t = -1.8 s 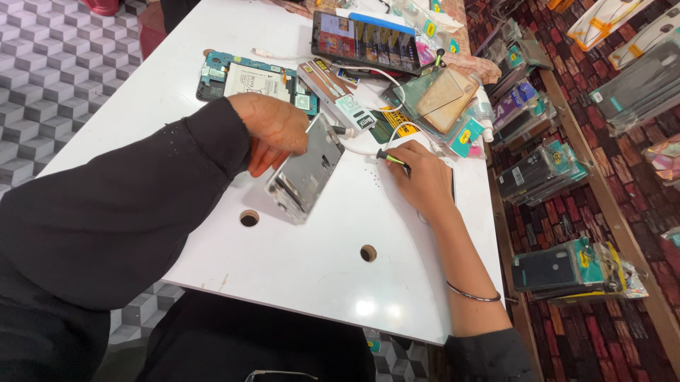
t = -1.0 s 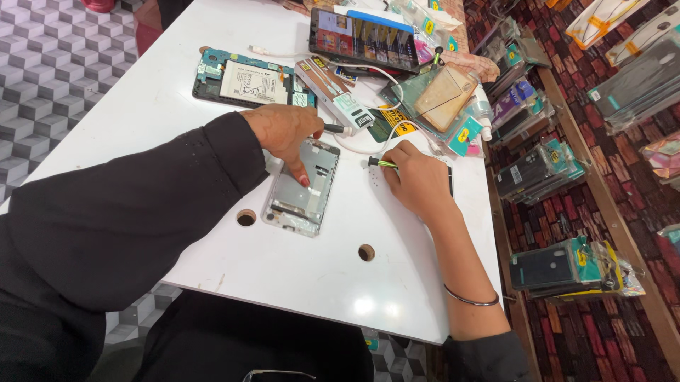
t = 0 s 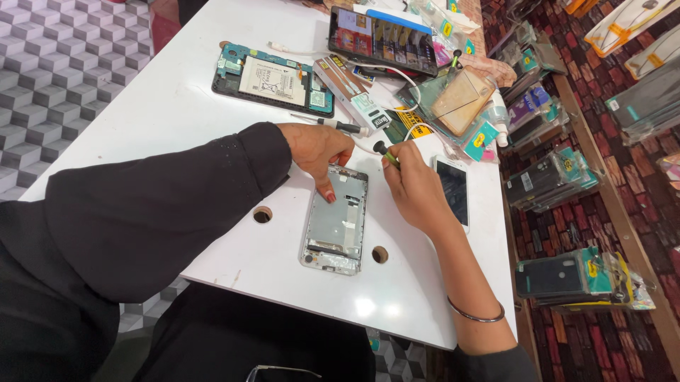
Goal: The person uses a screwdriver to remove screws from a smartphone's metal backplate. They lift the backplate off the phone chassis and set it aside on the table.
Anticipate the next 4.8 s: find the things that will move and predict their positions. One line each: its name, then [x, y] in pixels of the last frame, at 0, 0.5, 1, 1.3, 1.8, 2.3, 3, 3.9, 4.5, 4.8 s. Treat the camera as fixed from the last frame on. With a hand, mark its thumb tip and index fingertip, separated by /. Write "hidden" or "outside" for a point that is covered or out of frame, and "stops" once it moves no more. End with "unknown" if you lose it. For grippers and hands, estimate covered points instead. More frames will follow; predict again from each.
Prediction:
green and black precision screwdriver: [393, 159] [374, 180] [374, 179] [375, 178] [410, 158] [405, 156] [397, 157] [393, 156] [390, 159] [394, 162]
left hand: [327, 204]/[337, 164] [323, 206]/[362, 174] [324, 205]/[357, 166] [326, 206]/[351, 165] [350, 191]/[354, 169] [357, 186]/[352, 166] stops
right hand: [385, 164]/[391, 158] [368, 187]/[367, 182] [368, 186]/[370, 182] [368, 186]/[372, 182] [397, 154]/[399, 155] [409, 153]/[444, 129] [396, 156]/[427, 133] [393, 161]/[416, 133] [384, 170]/[413, 142] [381, 173]/[417, 147]

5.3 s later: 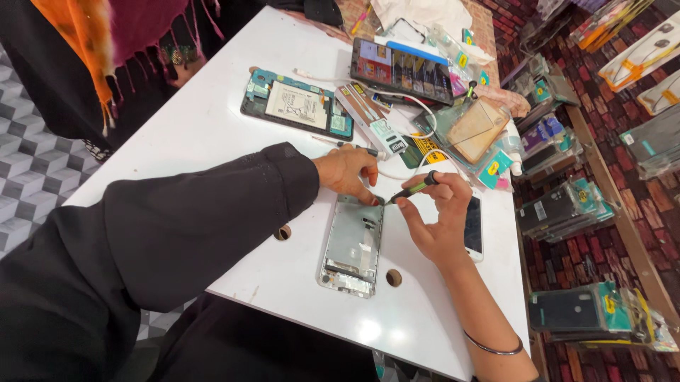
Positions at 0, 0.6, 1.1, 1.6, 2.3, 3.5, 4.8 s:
right hand: [401, 202]/[436, 178] [405, 202]/[432, 178] [404, 201]/[430, 179] [405, 201]/[434, 181] [402, 198]/[428, 185] [410, 199]/[440, 187] [421, 194]/[445, 195]

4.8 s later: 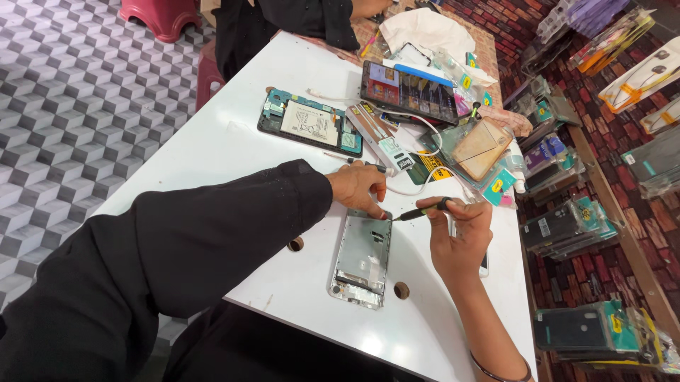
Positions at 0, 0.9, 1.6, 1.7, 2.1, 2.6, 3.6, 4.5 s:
green and black precision screwdriver: [422, 211] [425, 208] [472, 195] [454, 210] [435, 222] [425, 215] [409, 229] [402, 231]
right hand: [430, 207]/[453, 208] [434, 204]/[455, 200] [468, 194]/[472, 177] [438, 214]/[446, 195] [422, 230]/[425, 226] [420, 219]/[424, 214] [399, 233]/[396, 224] [395, 237]/[394, 226]

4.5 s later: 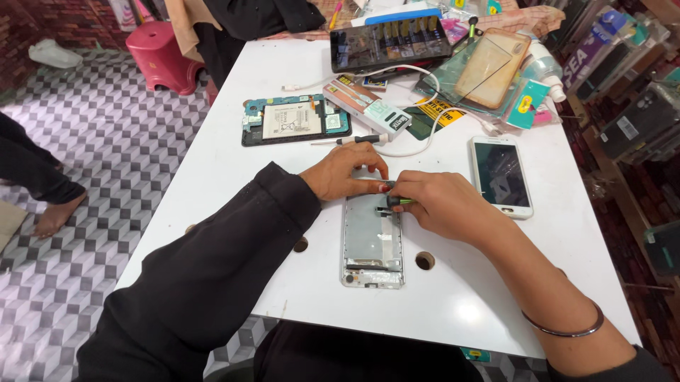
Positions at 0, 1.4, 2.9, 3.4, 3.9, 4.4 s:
green and black precision screwdriver: [406, 202] [405, 199] [409, 196] [411, 200] [415, 196] [418, 196]
right hand: [400, 211]/[395, 200] [397, 208]/[396, 196] [399, 208]/[402, 195] [401, 212]/[401, 200] [408, 203]/[402, 184] [403, 211]/[399, 193]

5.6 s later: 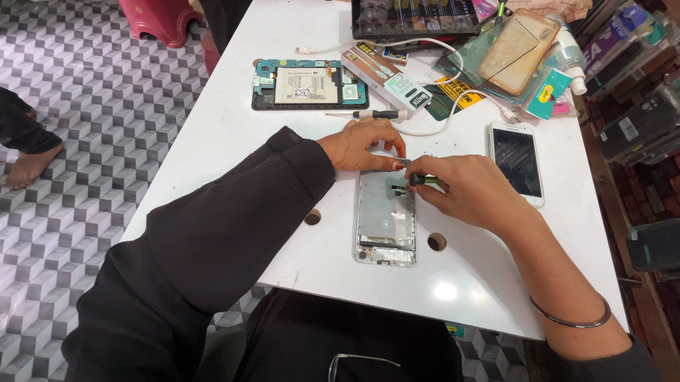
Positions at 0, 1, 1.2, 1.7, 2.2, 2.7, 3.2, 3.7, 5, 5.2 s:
green and black precision screwdriver: [430, 180] [432, 183] [439, 174] [474, 129] [467, 114] [441, 148] [439, 148] [437, 148] [434, 151] [433, 154]
left hand: [399, 172]/[398, 161] [400, 174]/[399, 162] [401, 174]/[399, 162] [410, 193]/[403, 164] [406, 193]/[403, 163] [403, 189]/[403, 163] stops
right hand: [417, 191]/[411, 174] [417, 194]/[409, 178] [426, 180]/[418, 165] [479, 119]/[477, 116] [459, 130]/[516, 83] [435, 161]/[472, 116] [432, 162]/[466, 117] [429, 162]/[461, 120] [433, 167]/[457, 138] [421, 167]/[454, 128]

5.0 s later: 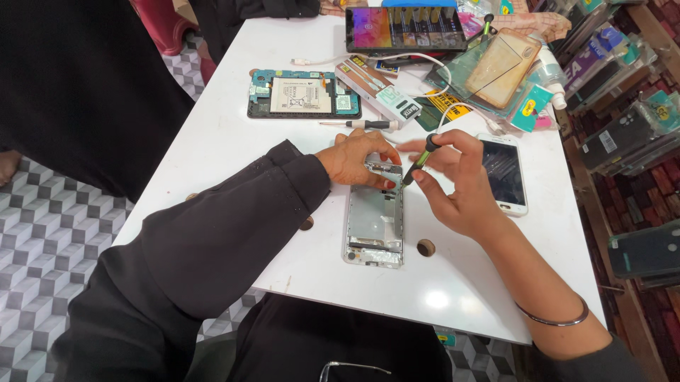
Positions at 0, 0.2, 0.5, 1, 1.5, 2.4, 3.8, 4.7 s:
green and black precision screwdriver: [420, 161] [419, 165] [419, 163] [415, 167] [415, 165] [415, 165] [484, 127] [446, 152]
right hand: [419, 176]/[441, 149] [409, 176]/[439, 140] [416, 174]/[441, 145] [410, 174]/[433, 147] [408, 175]/[434, 146] [407, 172]/[435, 142] [478, 128]/[522, 96] [442, 157]/[437, 148]

